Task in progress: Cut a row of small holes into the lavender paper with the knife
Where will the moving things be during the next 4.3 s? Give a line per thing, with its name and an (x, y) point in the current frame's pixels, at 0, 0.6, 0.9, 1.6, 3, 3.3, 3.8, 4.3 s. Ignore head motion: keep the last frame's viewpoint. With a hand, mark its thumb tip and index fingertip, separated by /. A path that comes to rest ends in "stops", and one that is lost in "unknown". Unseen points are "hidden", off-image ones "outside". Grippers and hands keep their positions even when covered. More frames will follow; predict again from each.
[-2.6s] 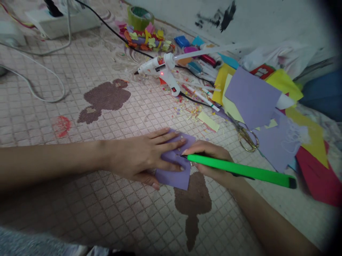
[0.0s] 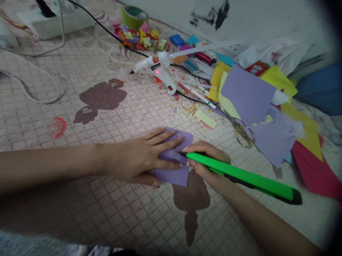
green utility knife: (240, 176) (240, 181) (248, 174) (241, 153) (239, 183) (245, 182) (252, 174) (252, 184)
left hand: (160, 187)/(183, 167) (161, 187)/(183, 167) (162, 186)/(182, 167) (163, 181)/(178, 141) (167, 177)/(180, 142) (167, 178)/(181, 140) (173, 138)/(182, 136) (181, 144)/(181, 144)
right hand: (189, 159)/(185, 153) (189, 160)/(183, 155) (200, 151)/(197, 144) (200, 147)/(199, 139) (188, 160)/(182, 153) (192, 158)/(187, 152) (204, 154)/(201, 147) (199, 160)/(194, 154)

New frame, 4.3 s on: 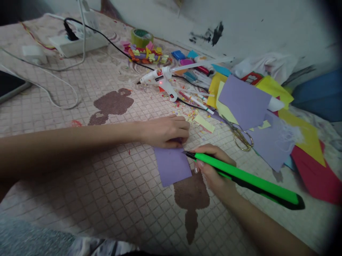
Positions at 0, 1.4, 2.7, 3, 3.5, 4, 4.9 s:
green utility knife: (245, 179) (220, 162) (221, 165) (220, 162) (219, 169) (217, 171) (223, 166)
small lavender paper with holes: (172, 162) (161, 162) (162, 160) (163, 161) (161, 159) (162, 159) (164, 162)
left hand: (182, 145)/(181, 146) (154, 169)/(175, 156) (149, 167)/(173, 146) (149, 167)/(173, 146) (150, 166)/(173, 144) (151, 167)/(173, 144) (153, 170)/(175, 150)
right hand: (198, 159)/(193, 154) (179, 163)/(172, 157) (180, 162)/(173, 155) (180, 160)/(174, 153) (180, 163)/(172, 156) (180, 163)/(173, 156) (182, 163)/(176, 155)

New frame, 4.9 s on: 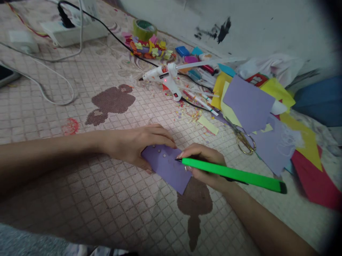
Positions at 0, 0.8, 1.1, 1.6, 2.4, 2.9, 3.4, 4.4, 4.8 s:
green utility knife: (232, 174) (229, 172) (229, 171) (226, 164) (229, 170) (233, 179) (231, 179) (232, 175) (237, 185)

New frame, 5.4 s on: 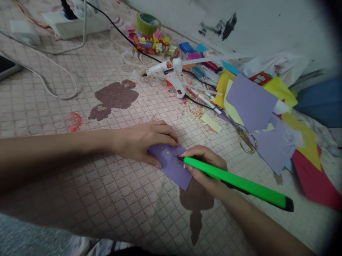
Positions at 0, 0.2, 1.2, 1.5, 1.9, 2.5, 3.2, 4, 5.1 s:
green utility knife: (235, 181) (235, 182) (240, 175) (238, 168) (238, 180) (234, 191) (245, 191) (241, 184) (246, 181)
left hand: (163, 167)/(180, 151) (164, 166)/(180, 151) (162, 175)/(181, 149) (164, 175)/(180, 149) (170, 182)/(183, 144) (163, 175)/(183, 139) (170, 177)/(179, 143) (169, 177)/(179, 144) (170, 176)/(177, 149)
right hand: (187, 165)/(183, 158) (187, 164)/(183, 158) (191, 161)/(190, 154) (193, 157)/(192, 149) (195, 159)/(195, 146) (197, 160)/(196, 148) (192, 167)/(188, 157) (192, 167)/(186, 159) (194, 164)/(191, 159)

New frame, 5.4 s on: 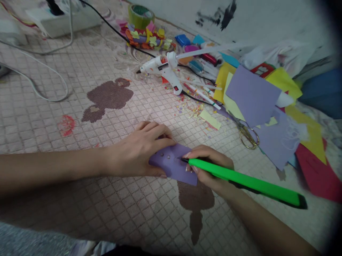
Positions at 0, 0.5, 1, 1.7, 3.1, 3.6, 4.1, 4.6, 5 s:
green utility knife: (245, 181) (243, 182) (242, 182) (250, 176) (243, 190) (243, 191) (243, 189) (247, 184) (244, 186)
right hand: (191, 164)/(187, 160) (190, 164)/(185, 160) (189, 165)/(182, 161) (195, 161)/(193, 156) (191, 167)/(184, 163) (191, 168)/(184, 162) (191, 167)/(184, 163) (192, 165)/(188, 161) (190, 167)/(185, 162)

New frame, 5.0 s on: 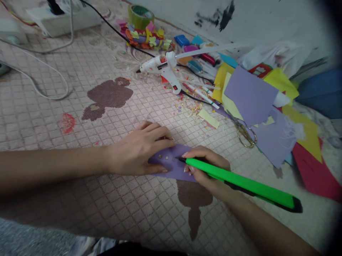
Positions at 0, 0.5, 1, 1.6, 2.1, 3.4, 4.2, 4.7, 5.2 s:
green utility knife: (240, 182) (240, 183) (242, 184) (240, 186) (243, 187) (248, 178) (256, 209) (263, 189) (246, 191)
small lavender paper with holes: (172, 161) (172, 161) (173, 161) (172, 162) (172, 162) (172, 162) (174, 163) (170, 167) (169, 171)
left hand: (168, 170)/(175, 149) (168, 169)/(174, 148) (167, 169)/(174, 149) (167, 170)/(173, 149) (168, 169)/(174, 149) (156, 176)/(174, 146) (160, 144)/(163, 144) (161, 147)/(157, 152) (166, 178)/(180, 155)
right hand: (189, 165)/(184, 160) (189, 165)/(184, 160) (190, 164)/(186, 159) (188, 167)/(184, 160) (189, 166)/(185, 159) (197, 161)/(195, 154) (197, 217)/(188, 217) (198, 180)/(193, 180) (190, 169)/(184, 166)

